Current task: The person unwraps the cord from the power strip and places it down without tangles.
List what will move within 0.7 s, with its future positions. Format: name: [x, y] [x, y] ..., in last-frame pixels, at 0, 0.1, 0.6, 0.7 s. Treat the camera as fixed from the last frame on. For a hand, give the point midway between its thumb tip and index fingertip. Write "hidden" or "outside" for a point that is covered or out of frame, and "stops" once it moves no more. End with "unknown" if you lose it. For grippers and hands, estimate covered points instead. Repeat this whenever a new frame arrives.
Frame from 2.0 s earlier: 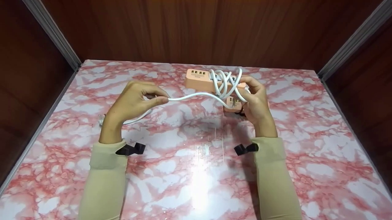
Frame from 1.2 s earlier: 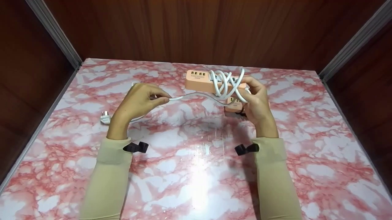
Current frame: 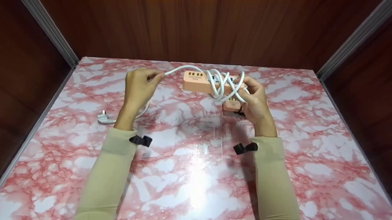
left hand: [167, 72] [167, 67] [169, 42] [169, 39]

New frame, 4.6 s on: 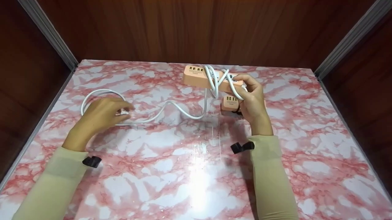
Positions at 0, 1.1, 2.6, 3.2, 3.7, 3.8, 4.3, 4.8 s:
left hand: [135, 112] [198, 112] [203, 113] [200, 109] [196, 104] [195, 103] [191, 94] [192, 69]

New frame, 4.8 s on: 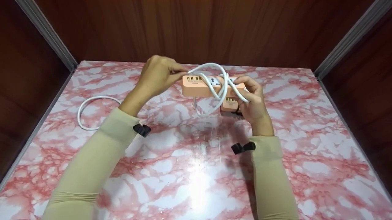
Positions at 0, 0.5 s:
left hand: [191, 70] [193, 62]

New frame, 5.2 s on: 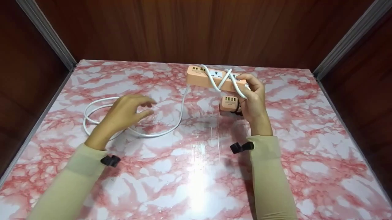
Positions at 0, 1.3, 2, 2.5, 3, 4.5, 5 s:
left hand: [158, 106] [187, 88] [190, 85] [190, 85] [190, 85] [183, 77] [180, 74]

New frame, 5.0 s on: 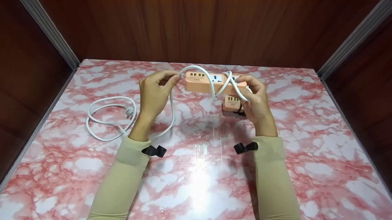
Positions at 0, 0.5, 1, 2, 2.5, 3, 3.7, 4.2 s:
peach power strip with white cord: [216, 84] [216, 84] [218, 80] stops
left hand: [182, 73] [183, 71] [181, 74] [180, 97] [181, 100] [182, 99] [183, 95] [183, 91]

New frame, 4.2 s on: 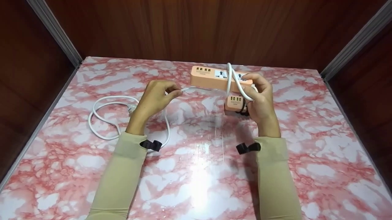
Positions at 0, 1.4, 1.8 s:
left hand: [185, 91] [181, 54] [180, 40]

